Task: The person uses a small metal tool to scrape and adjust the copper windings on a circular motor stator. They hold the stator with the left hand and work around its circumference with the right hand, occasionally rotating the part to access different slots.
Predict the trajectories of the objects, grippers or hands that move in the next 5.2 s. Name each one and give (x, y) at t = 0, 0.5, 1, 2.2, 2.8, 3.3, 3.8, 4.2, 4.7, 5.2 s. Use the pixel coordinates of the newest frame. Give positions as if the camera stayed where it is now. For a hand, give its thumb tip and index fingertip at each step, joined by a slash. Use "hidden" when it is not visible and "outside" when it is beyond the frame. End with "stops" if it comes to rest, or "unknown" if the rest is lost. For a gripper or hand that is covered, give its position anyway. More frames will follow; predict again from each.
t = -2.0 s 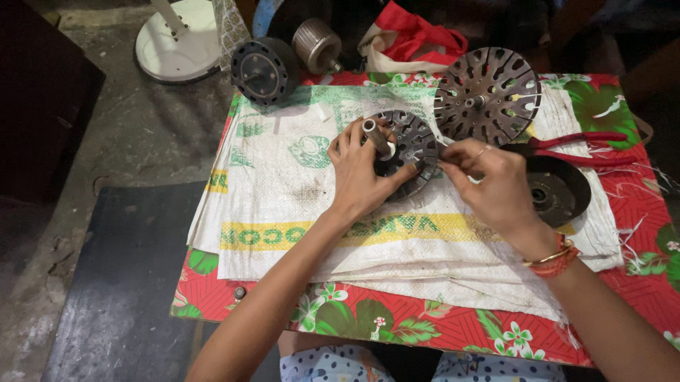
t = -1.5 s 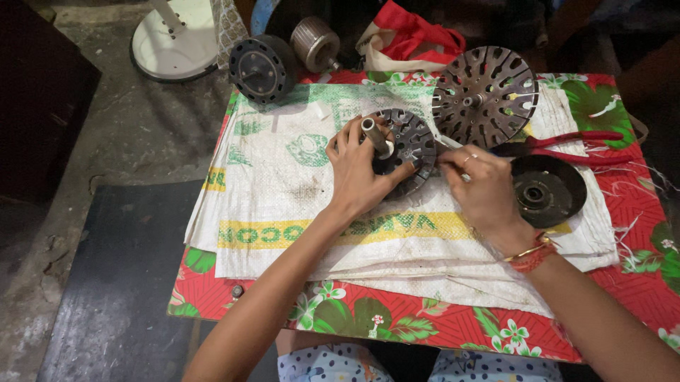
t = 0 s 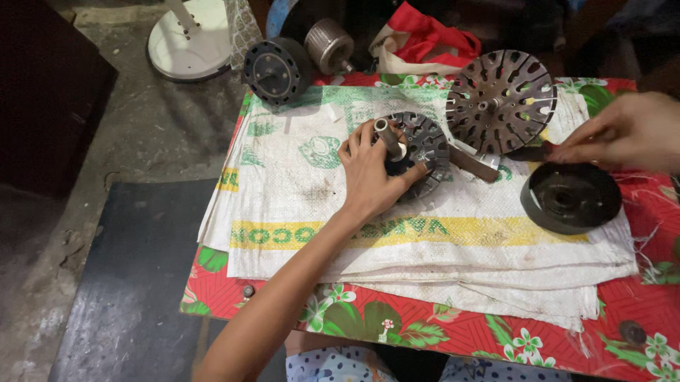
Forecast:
left hand: (425, 172)/(402, 142) (424, 172)/(401, 140) (424, 173)/(400, 141) (415, 177)/(405, 135) (425, 179)/(402, 138) (422, 179)/(402, 140) (422, 179)/(401, 142) (416, 171)/(401, 140) (415, 163)/(401, 141) (420, 171)/(400, 143)
right hand: (568, 165)/(562, 158) (449, 194)/(451, 182) (449, 201)/(444, 190) (452, 187)/(437, 176) (450, 193)/(431, 168) (451, 197)/(431, 165) (446, 204)/(429, 168) (440, 210)/(422, 173) (456, 179)/(448, 152) (459, 179)/(449, 146)

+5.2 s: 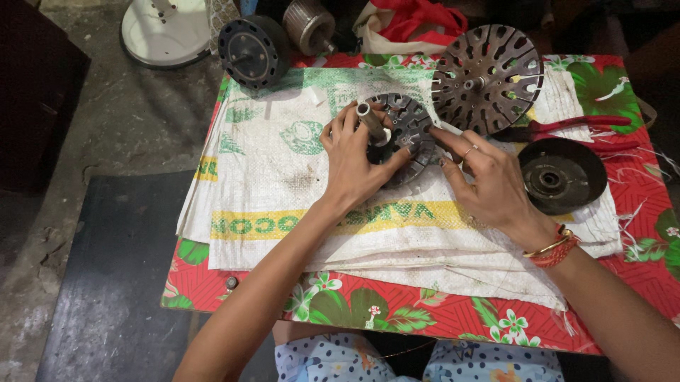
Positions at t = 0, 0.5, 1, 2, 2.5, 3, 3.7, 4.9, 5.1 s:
left hand: (407, 155)/(386, 127) (405, 154)/(385, 125) (404, 155)/(386, 126) (400, 147)/(385, 126) (400, 147)/(384, 125) (395, 160)/(383, 127) (412, 169)/(384, 128) (412, 164)/(384, 133) (410, 160)/(385, 132)
right hand: (446, 163)/(436, 128) (448, 159)/(441, 140) (450, 162)/(444, 151) (429, 196)/(417, 172) (435, 186)/(428, 176) (443, 180)/(430, 174) (441, 174)/(416, 155) (463, 163)/(439, 144) (461, 166)/(440, 145)

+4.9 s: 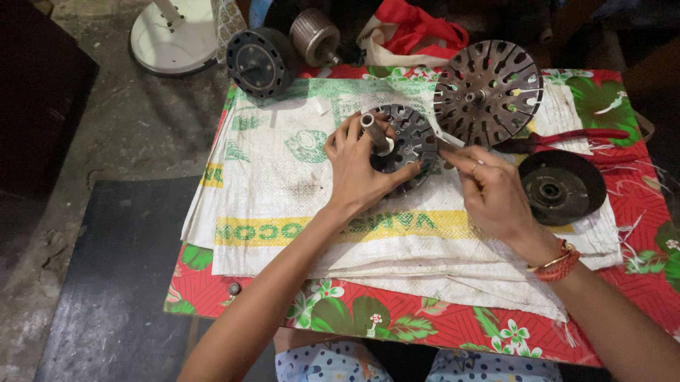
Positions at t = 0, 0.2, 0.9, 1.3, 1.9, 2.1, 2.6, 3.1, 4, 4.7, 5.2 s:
right hand: (467, 171)/(443, 152) (465, 174)/(444, 153) (445, 182)/(433, 162) (441, 188)/(427, 177) (452, 181)/(434, 186) (450, 182)/(432, 189) (450, 181)/(431, 186) (451, 181)/(430, 183) (454, 181)/(425, 173) (447, 175)/(436, 159) (457, 168)/(440, 150)

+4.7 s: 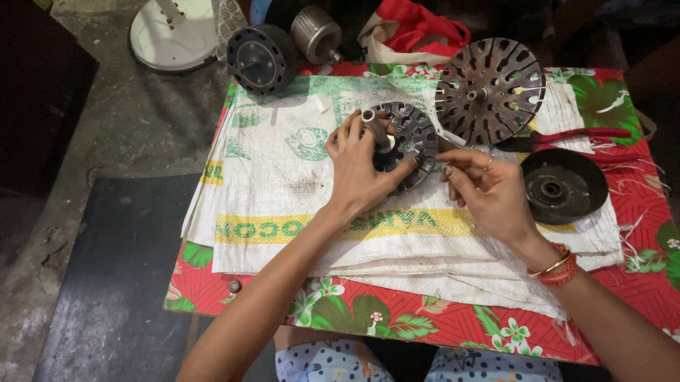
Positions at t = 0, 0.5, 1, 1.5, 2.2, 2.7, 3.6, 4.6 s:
left hand: (413, 164)/(390, 134) (412, 161)/(390, 135) (405, 157)/(390, 133) (402, 156)/(391, 131) (410, 176)/(390, 131) (425, 183)/(385, 134) (415, 158)/(388, 133) (413, 157)/(390, 138)
right hand: (450, 173)/(439, 158) (460, 167)/(443, 149) (440, 184)/(430, 176) (440, 197)/(424, 187) (447, 192)/(429, 176) (450, 190)/(436, 183) (504, 150)/(451, 139) (479, 164)/(465, 148)

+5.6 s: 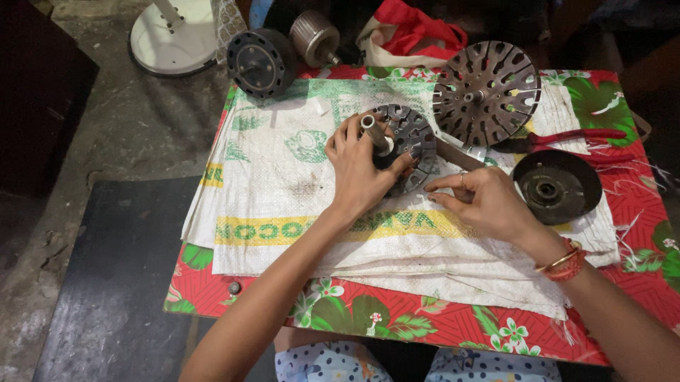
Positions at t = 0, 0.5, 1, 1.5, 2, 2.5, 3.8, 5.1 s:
left hand: (411, 160)/(389, 137) (406, 161)/(388, 136) (422, 177)/(388, 131) (407, 158)/(389, 139) (407, 157)/(387, 138) (410, 159)/(388, 140) (406, 174)/(389, 137) (414, 161)/(390, 140)
right hand: (442, 200)/(433, 190) (450, 183)/(440, 179) (465, 170)/(429, 167) (462, 163)/(451, 146) (470, 168)/(444, 149) (441, 186)/(441, 184) (449, 188)/(433, 179) (475, 168)/(457, 156)

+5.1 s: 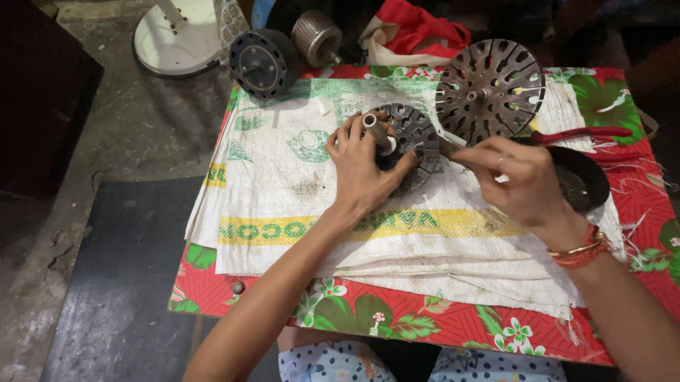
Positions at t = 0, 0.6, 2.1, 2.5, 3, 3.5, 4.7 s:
small dark slotted motor stator with shaft: (399, 149) (399, 151) (394, 147) (397, 145) (396, 134) (397, 124) (398, 132)
left hand: (415, 158)/(391, 137) (411, 156)/(389, 140) (403, 136)/(392, 105) (402, 135)/(390, 104) (401, 124)/(387, 89) (393, 128)/(379, 85) (417, 156)/(404, 94)
right hand: (476, 164)/(458, 153) (468, 160)/(460, 142) (429, 183)/(423, 164) (431, 183)/(432, 170) (438, 171)/(438, 162) (445, 162)/(444, 150) (442, 154)/(445, 149)

